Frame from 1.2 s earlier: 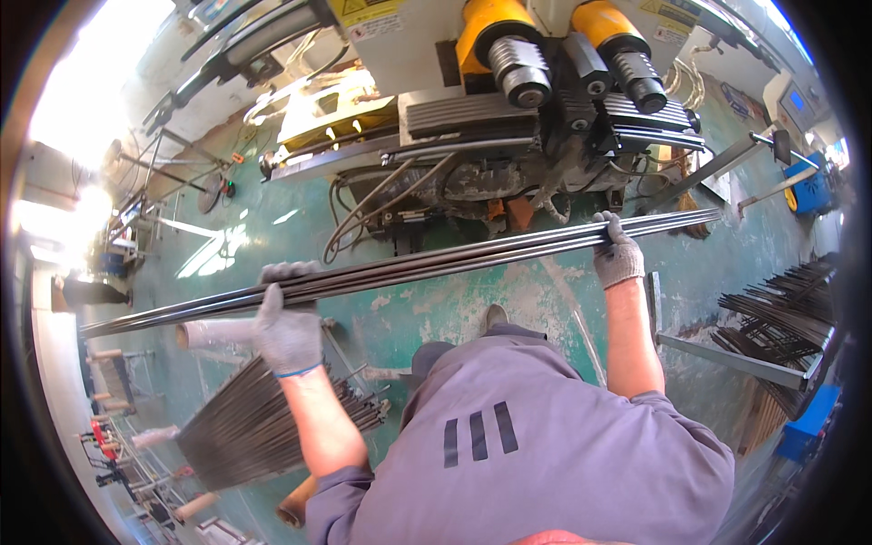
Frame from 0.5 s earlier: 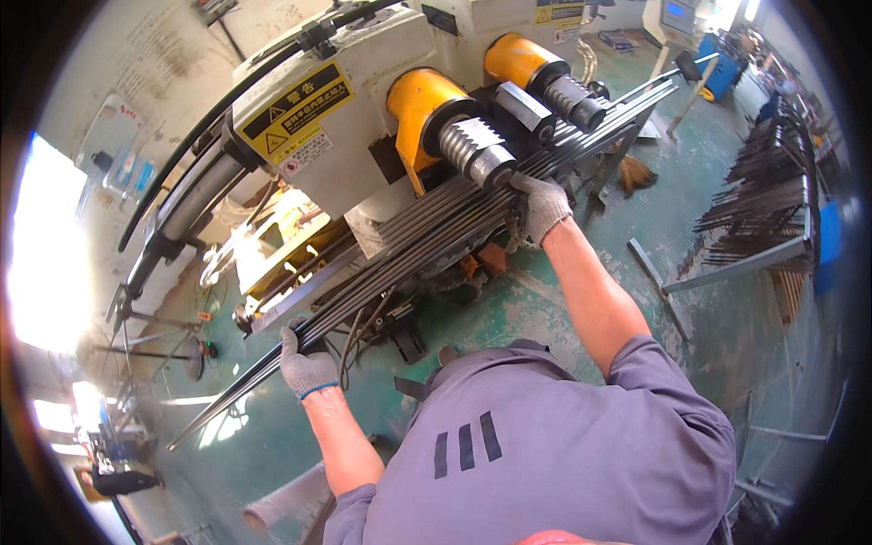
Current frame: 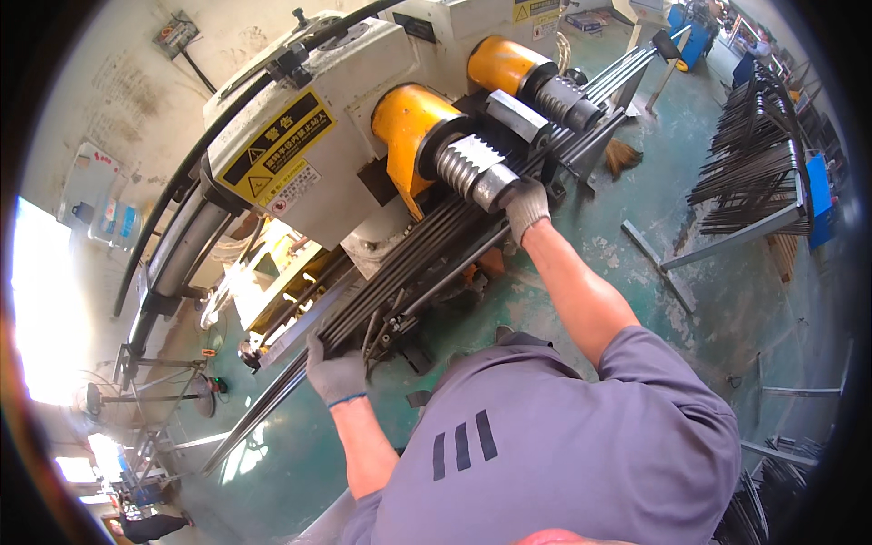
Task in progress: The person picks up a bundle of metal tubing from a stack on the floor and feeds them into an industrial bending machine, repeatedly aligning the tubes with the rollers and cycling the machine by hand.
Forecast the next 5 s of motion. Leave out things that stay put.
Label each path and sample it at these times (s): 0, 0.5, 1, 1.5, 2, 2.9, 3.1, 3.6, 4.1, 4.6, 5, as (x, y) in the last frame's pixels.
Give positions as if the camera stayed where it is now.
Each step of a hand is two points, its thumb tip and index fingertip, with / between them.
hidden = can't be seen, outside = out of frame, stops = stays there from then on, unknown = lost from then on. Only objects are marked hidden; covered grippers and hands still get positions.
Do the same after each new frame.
bundle of long dark metal tubes: (436, 234) (432, 241) (423, 245) (433, 252) (427, 261) (365, 306) (362, 305) (383, 290) (426, 264) stops
left hand: (308, 338)/(316, 322) (325, 311)/(338, 296) (294, 328)/(305, 313) (327, 310)/(338, 293) (337, 301)/(346, 289) (226, 436)/(227, 427) (223, 440)/(225, 427) (221, 434)/(227, 421) (237, 449)/(240, 428) (386, 341)/(376, 335) (349, 331)/(357, 319)
right hand: (505, 199)/(503, 194) (505, 188)/(498, 191) (496, 190)/(484, 186) (535, 214)/(529, 222) (548, 238)/(545, 245) (575, 318)/(574, 330) (555, 306)/(555, 313) (541, 325)/(544, 329) (529, 298)/(534, 301) (551, 266)/(556, 266) (553, 300)/(559, 304)

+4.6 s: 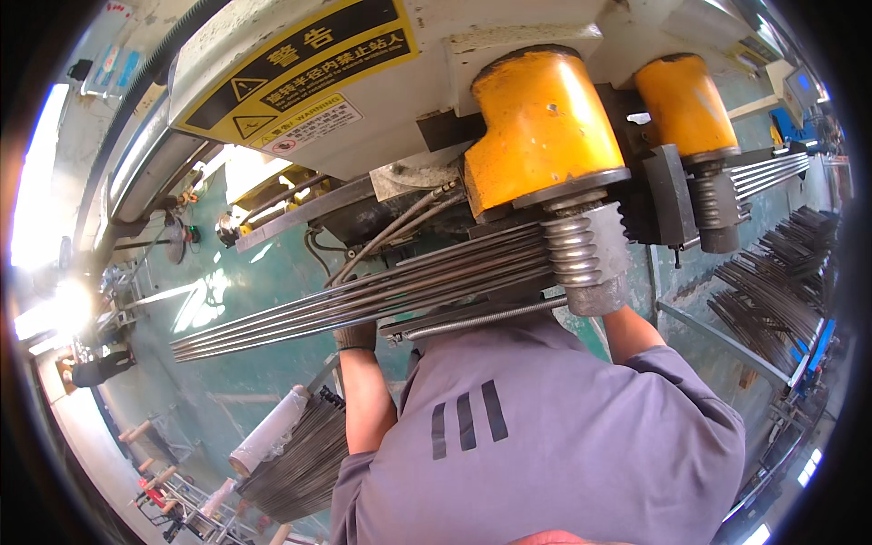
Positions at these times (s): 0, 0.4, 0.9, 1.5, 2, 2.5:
bundle of long dark metal tubes: (470, 267) (470, 267) (470, 267) (509, 309) (633, 412) (540, 250)
left hand: (377, 291)/(369, 279) (341, 273)/(353, 262) (296, 302)/(310, 287) (195, 352)/(196, 307) unknown
right hand: (572, 264)/(576, 265) (558, 304)/(560, 309) (592, 277)/(589, 271) (654, 221)/(652, 206) (667, 190)/(662, 167) (661, 174)/(663, 154)

